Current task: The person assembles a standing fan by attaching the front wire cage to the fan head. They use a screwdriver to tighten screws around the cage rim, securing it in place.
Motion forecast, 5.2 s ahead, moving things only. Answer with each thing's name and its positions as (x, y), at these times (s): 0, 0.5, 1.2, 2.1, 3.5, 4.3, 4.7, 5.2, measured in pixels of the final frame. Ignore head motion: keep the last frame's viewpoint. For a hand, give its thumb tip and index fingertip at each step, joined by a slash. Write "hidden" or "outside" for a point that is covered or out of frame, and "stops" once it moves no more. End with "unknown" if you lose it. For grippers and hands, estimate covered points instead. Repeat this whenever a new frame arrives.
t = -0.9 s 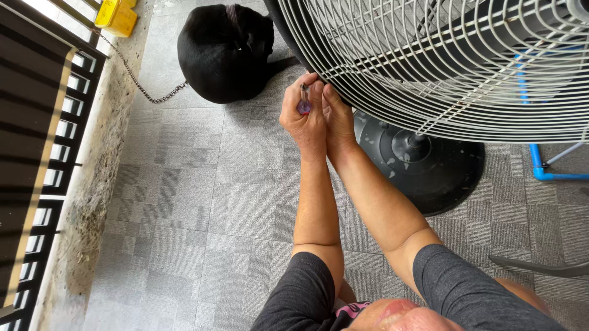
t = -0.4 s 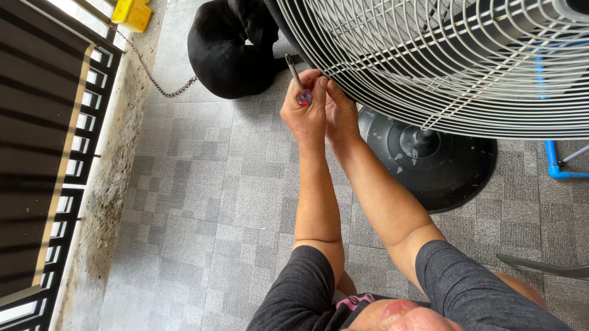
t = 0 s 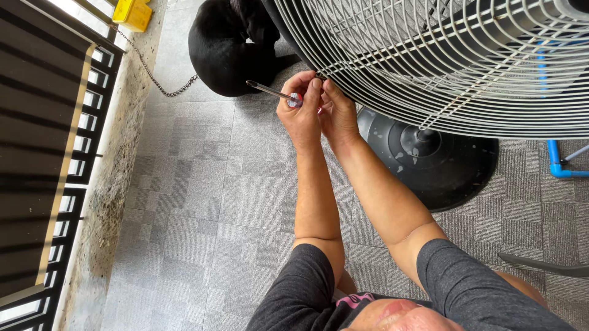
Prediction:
red-handled screwdriver: (292, 98) (298, 97) (308, 97) (302, 91) (286, 80) (301, 79) (308, 77) (322, 65)
small metal cage clip: (320, 77) hidden hidden hidden (321, 71) hidden hidden (356, 71)
left hand: (316, 81)/(310, 74) (319, 80)/(313, 75) (324, 77)/(315, 73) (318, 71)/(312, 68) (312, 71)/(310, 65) (324, 71)/(325, 72) (331, 65)/(331, 60) (339, 52)/(335, 42)
right hand: (329, 83)/(316, 78) (328, 84)/(320, 78) (339, 80)/(318, 82) (337, 74)/(315, 73) (329, 87)/(327, 80) (328, 78)/(331, 76) (357, 82)/(359, 76) (358, 74)/(361, 68)

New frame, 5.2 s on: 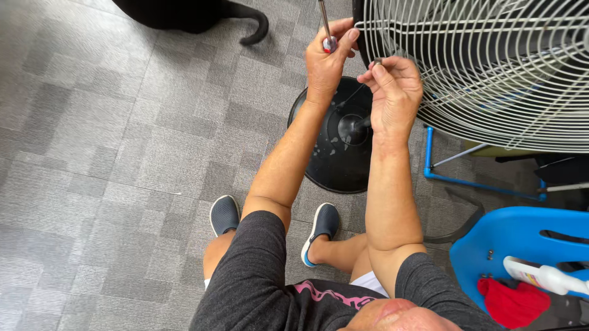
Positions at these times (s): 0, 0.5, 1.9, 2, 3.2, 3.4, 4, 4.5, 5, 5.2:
small metal cage clip: (377, 62) (370, 53) (367, 49) (366, 48) (370, 43) (370, 42) (367, 41) (365, 41) (365, 39) hidden
left hand: (354, 33)/(350, 21) (354, 25)/(355, 27) (358, 33)/(355, 39) (358, 34)/(354, 41) stops
right hand: (378, 65)/(384, 60) (370, 58)/(379, 52) (366, 56)/(373, 52) (364, 55)/(371, 52) (368, 45)/(375, 48) (368, 44)/(374, 49) (367, 43)/(370, 48) (366, 44)/(370, 43) (367, 43)/(372, 47) (363, 43)/(369, 50)

